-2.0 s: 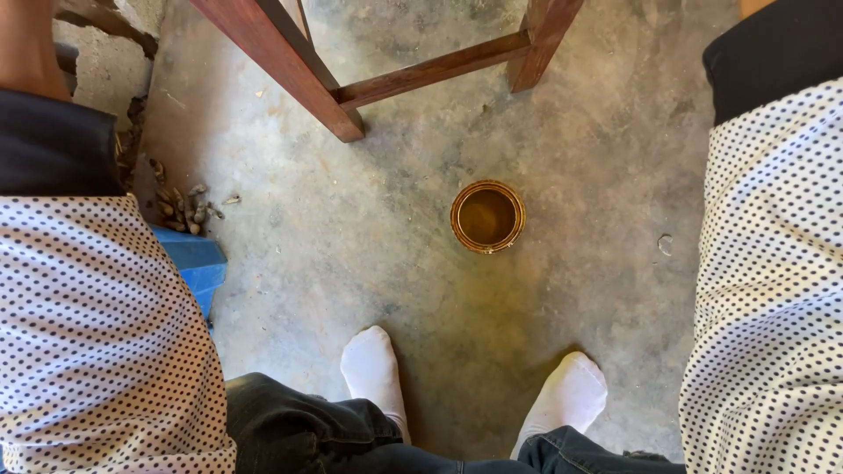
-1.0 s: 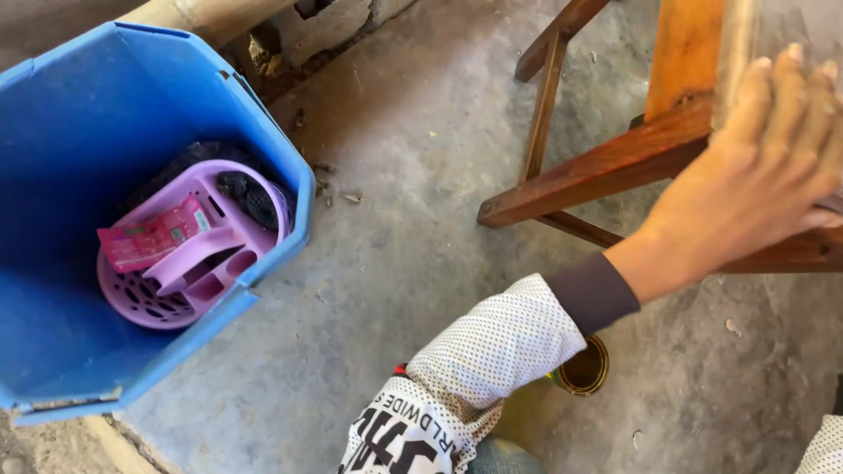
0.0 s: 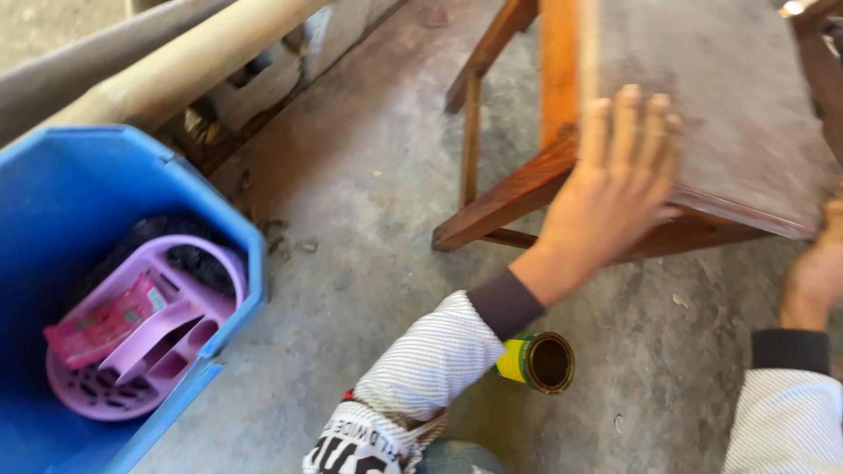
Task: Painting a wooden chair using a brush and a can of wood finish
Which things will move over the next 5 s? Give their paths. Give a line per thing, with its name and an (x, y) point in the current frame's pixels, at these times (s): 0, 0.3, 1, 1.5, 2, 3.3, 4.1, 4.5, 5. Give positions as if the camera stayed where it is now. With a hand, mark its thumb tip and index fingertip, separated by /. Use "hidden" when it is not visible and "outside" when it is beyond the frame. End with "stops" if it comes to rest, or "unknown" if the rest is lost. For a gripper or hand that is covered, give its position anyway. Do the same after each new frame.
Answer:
yellow and green can of wood finish: (537, 362) (537, 362) (537, 362) (537, 362) (537, 362) (537, 362) (537, 362) (537, 362) (582, 334)
paintbrush with yellow and black handle: hidden outside outside outside outside outside (686, 322) (588, 327) (623, 326)
left hand: (677, 201)/(668, 113) (633, 184)/(658, 132) (629, 213)/(655, 161) (636, 218)/(666, 170) (637, 221)/(668, 176) (641, 261)/(657, 192) (842, 209)/(796, 179) outside (805, 191)/(798, 157)
right hand: (842, 208)/(839, 187) (836, 228)/outside (826, 228)/outside (827, 224)/outside (827, 223)/outside (827, 230)/outside (650, 336)/(674, 328) (541, 366)/(584, 331) (572, 356)/(605, 327)

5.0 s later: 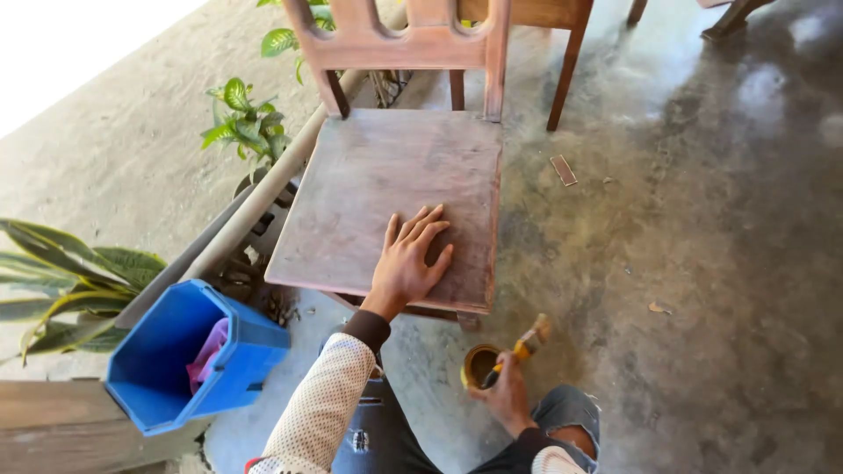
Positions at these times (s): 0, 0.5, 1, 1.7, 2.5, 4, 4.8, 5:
yellow and green can of wood finish: (482, 369) (544, 290) (375, 220) (369, 212) (370, 230) (367, 219) (346, 213) (343, 208)
paintbrush with yellow and black handle: (518, 353) (616, 243) (401, 166) (418, 204) (372, 218) (358, 183) (479, 198) (531, 168)
left hand: (449, 249)/(444, 224) (417, 243)/(412, 231) (307, 213)/(324, 220) (377, 268)/(332, 191) (383, 266)/(351, 193) (381, 263)/(350, 193) (379, 250)/(336, 202) (381, 242)/(333, 200)
right hand: (470, 391)/(495, 359) (525, 324)/(584, 270) (352, 235)/(394, 183) (411, 219)/(407, 203) (370, 233)/(373, 210) (341, 197)/(345, 189) (504, 188)/(493, 185) (545, 164)/(544, 158)

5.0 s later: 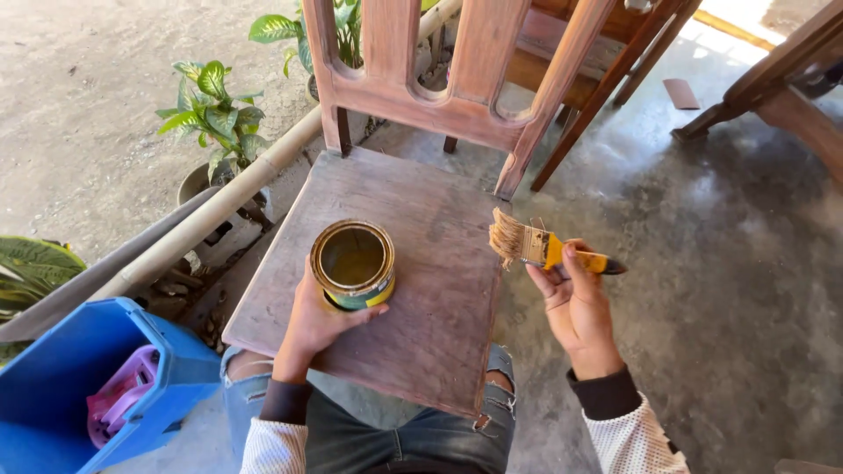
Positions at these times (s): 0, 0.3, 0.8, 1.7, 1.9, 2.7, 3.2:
yellow and green can of wood finish: (353, 266) (349, 263) stops
paintbrush with yellow and black handle: (553, 250) (612, 151) (593, 40) (526, 124) (589, 54) outside outside
left hand: (390, 311)/(339, 249) (390, 306)/(330, 247) (368, 308)/(316, 242) stops
right hand: (569, 251)/(568, 243) (592, 146)/(619, 135) (595, 66)/(585, 58) (531, 135)/(521, 118) (566, 71)/(564, 63) outside outside

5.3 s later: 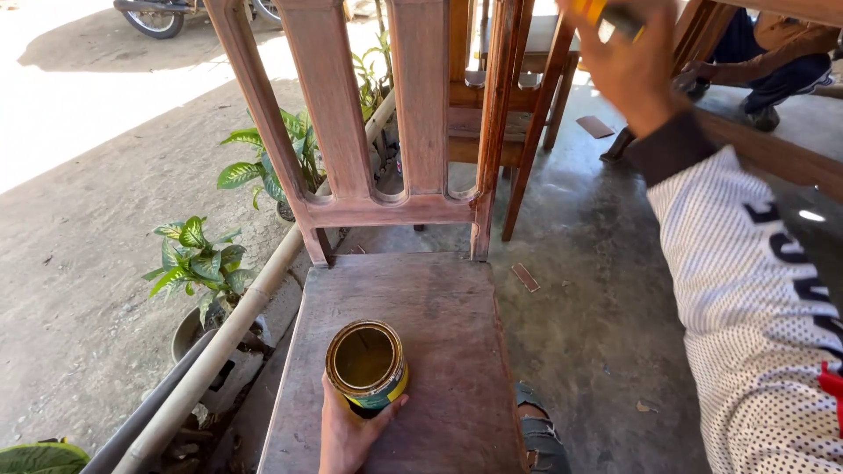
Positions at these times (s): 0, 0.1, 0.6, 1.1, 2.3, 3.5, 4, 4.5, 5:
yellow and green can of wood finish: (367, 366) (369, 369) (367, 365) (377, 364) (380, 362) (409, 371) (405, 369) (407, 372) (389, 356)
paintbrush with yellow and black handle: hidden (544, 87) (527, 133) (507, 202) (527, 119) (502, 366) (400, 359) (408, 362) (395, 375)
left hand: (405, 402)/(346, 357) (405, 403)/(349, 359) (405, 401)/(347, 354) (409, 403)/(347, 350) (409, 402)/(347, 347) (418, 383)/(367, 339) (410, 382)/(367, 341) (412, 386)/(370, 343) (421, 392)/(360, 342)

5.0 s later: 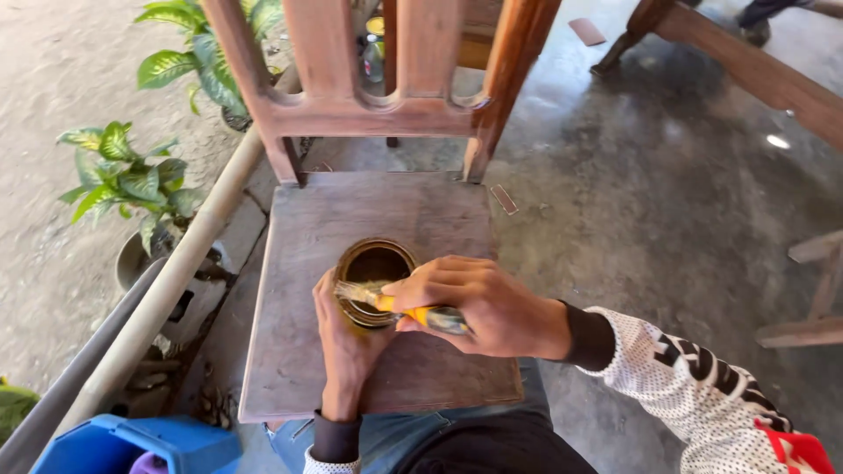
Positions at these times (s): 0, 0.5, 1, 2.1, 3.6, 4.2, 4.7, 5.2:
yellow and green can of wood finish: (375, 282) (383, 289) (391, 286) (396, 266) (381, 283) (383, 279) stops
paintbrush with yellow and black handle: (402, 305) (451, 248) (511, 205) (499, 193) (482, 202) (495, 196) (484, 192) (503, 165)
right hand: (403, 315)/(395, 305) (452, 266)/(447, 262) (533, 206)/(523, 205) (507, 210)/(497, 200) (496, 210)/(476, 203) (509, 199)/(488, 198) (489, 201)/(480, 196) (506, 175)/(506, 174)

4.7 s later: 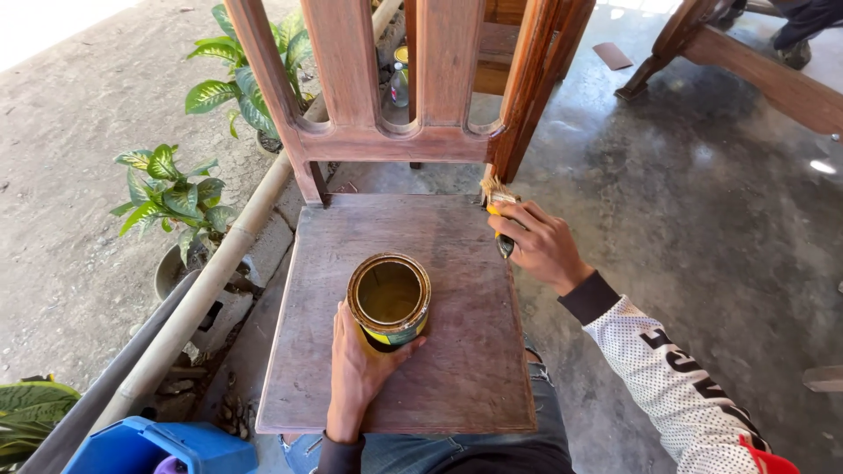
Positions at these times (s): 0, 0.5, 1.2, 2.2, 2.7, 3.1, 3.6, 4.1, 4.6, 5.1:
wooden chair: (395, 234) (395, 234) (395, 234) (395, 234) (395, 234) (395, 234) (401, 247) (402, 258) (418, 295) (418, 295)
yellow and green can of wood finish: (389, 302) (391, 298) (398, 295) (395, 293) (386, 290) (386, 290) (386, 290) (386, 290) (386, 290) (334, 328)
paintbrush with yellow and black handle: (498, 212) (517, 186) (583, 5) (580, 24) outside (549, 213) (563, 266) (641, 279) (472, 280) (348, 310)
left hand: (421, 342)/(367, 289) (422, 341)/(369, 292) (422, 341)/(365, 288) (412, 339)/(359, 289) (408, 366)/(310, 299) (340, 365)/(319, 348) (294, 349)/(278, 336) (235, 314)/(219, 315) (326, 306)/(299, 268) (380, 334)/(309, 292)
right hand: (503, 221)/(494, 216) (520, 196)/(519, 195) (594, 15)/(587, 21) (588, 15)/(596, 6) outside (535, 226)/(545, 214) (552, 274)/(567, 263) (621, 283)/(637, 282) (472, 277)/(479, 261) (349, 315)/(353, 302)

